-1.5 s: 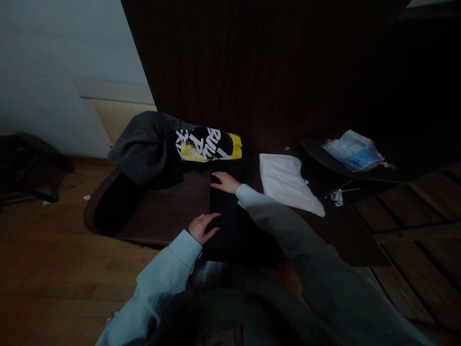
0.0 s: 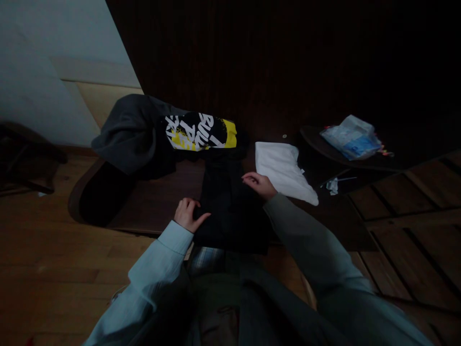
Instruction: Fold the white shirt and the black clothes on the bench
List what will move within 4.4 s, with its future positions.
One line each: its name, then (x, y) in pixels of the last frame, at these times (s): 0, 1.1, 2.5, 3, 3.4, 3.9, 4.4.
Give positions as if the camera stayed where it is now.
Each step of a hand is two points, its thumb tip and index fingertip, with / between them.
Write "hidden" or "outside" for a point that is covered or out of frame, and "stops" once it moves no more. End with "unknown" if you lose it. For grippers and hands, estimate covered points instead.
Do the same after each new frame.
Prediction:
black T-shirt with gray logo: (230, 207) (231, 208) (229, 203) (231, 201) (231, 201) (232, 191) (227, 194)
right hand: (243, 180)/(240, 180) (255, 207)/(255, 207) (258, 193)/(256, 192) (261, 197)/(263, 191) (257, 197)/(260, 195) (263, 188)/(266, 188) (256, 204)/(260, 208)

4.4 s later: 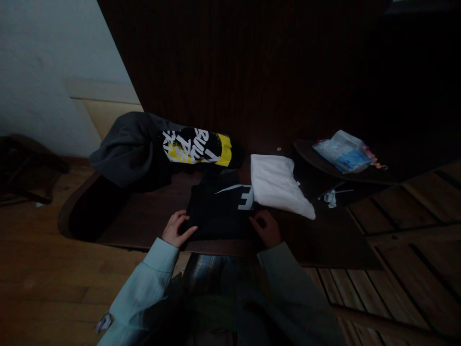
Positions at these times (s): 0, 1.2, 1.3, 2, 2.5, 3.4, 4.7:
black T-shirt with gray logo: (221, 208) (222, 208) (222, 208) (221, 210) (222, 210) (221, 210) (221, 223)
left hand: (193, 227)/(189, 222) (196, 223)/(194, 223) (196, 222)/(194, 222) (195, 222)/(191, 227) (195, 222)/(189, 227) (193, 221)/(191, 226) (186, 226)/(182, 214)
right hand: (250, 218)/(255, 222) (251, 223)/(255, 225) (251, 223)/(255, 226) (251, 223)/(257, 228) (251, 224)/(256, 228) (250, 224)/(252, 228) (262, 231)/(262, 221)

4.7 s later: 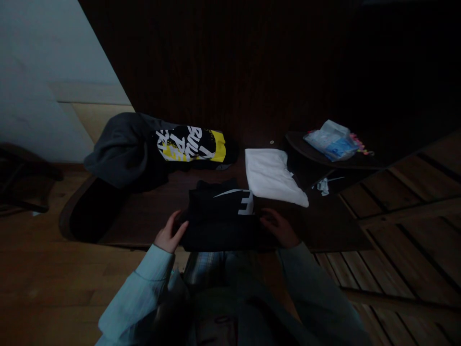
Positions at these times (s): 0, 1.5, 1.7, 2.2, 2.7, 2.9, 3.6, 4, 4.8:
black T-shirt with gray logo: (220, 216) (207, 204) (208, 207) (214, 204) (214, 203) (213, 204) (211, 207) stops
left hand: (186, 222)/(181, 211) (197, 222)/(197, 215) (160, 210)/(161, 193) (178, 219)/(176, 212) (204, 226)/(197, 221) (200, 225)/(196, 223) (189, 220)/(181, 224) (188, 217)/(181, 220) (181, 208)/(174, 204)
right hand: (259, 221)/(259, 212) (216, 226)/(210, 212) (220, 208)/(218, 207) (226, 225)/(223, 230) (241, 206)/(246, 199) (240, 207)/(244, 206) (234, 217)/(237, 214) (233, 206)/(240, 211) (238, 205)/(240, 207)

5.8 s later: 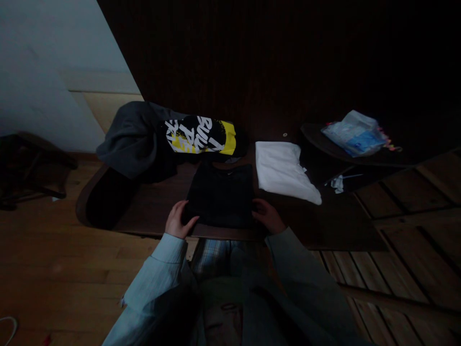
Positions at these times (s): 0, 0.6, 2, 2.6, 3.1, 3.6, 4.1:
left hand: (196, 217)/(189, 203) (191, 212)/(191, 207) (187, 197)/(187, 206) (192, 206)/(187, 210) (192, 212)/(185, 215) (191, 206)/(187, 209) (194, 208)/(190, 215)
right hand: (251, 212)/(250, 203) (254, 209)/(255, 206) (252, 206)/(257, 215) (253, 204)/(251, 207) (254, 206)/(258, 206) (253, 201)/(253, 205) (252, 206)/(252, 210)

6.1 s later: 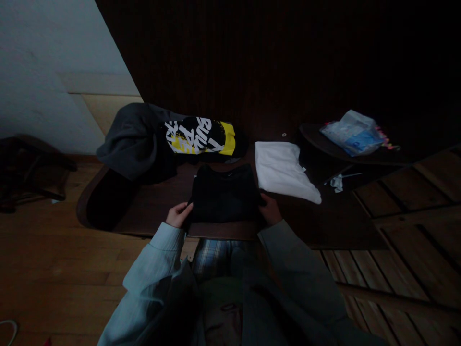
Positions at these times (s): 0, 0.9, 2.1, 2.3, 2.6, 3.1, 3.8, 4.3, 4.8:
left hand: (196, 207)/(193, 207) (192, 210)/(194, 215) (196, 221)/(193, 220) (195, 219)/(187, 222) (194, 215)/(189, 214) (193, 200)/(187, 194) (195, 186)/(195, 179) (194, 189)/(188, 181) (193, 182)/(190, 177)
right hand: (254, 204)/(250, 198) (253, 206)/(256, 211) (253, 216)/(256, 204) (255, 215)/(259, 205) (258, 212)/(260, 201) (250, 200)/(254, 191) (251, 189)/(246, 187) stops

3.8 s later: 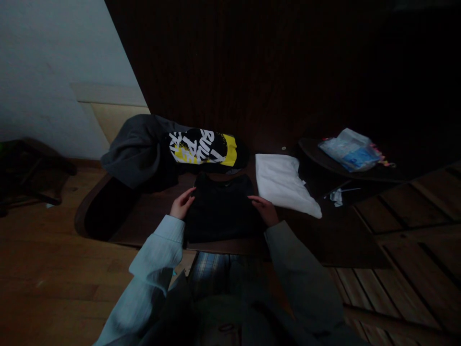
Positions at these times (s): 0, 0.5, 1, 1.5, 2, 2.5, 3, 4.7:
black T-shirt with gray logo: (223, 209) (223, 208) (223, 209) (224, 209) (222, 210) (224, 213) (224, 213) (215, 233)
left hand: (196, 196)/(196, 189) (195, 198)/(189, 190) (194, 192)/(192, 186) (193, 195)/(191, 189) (190, 218)/(182, 201) (192, 227)/(192, 218) (205, 225)/(206, 211) (187, 228)/(187, 214)
right hand: (252, 201)/(247, 198) (252, 201)/(250, 197) (252, 201)/(247, 199) (255, 200)/(249, 197) (258, 222)/(261, 207) (261, 228)/(258, 221) (239, 222)/(241, 207) (241, 228)/(235, 215)

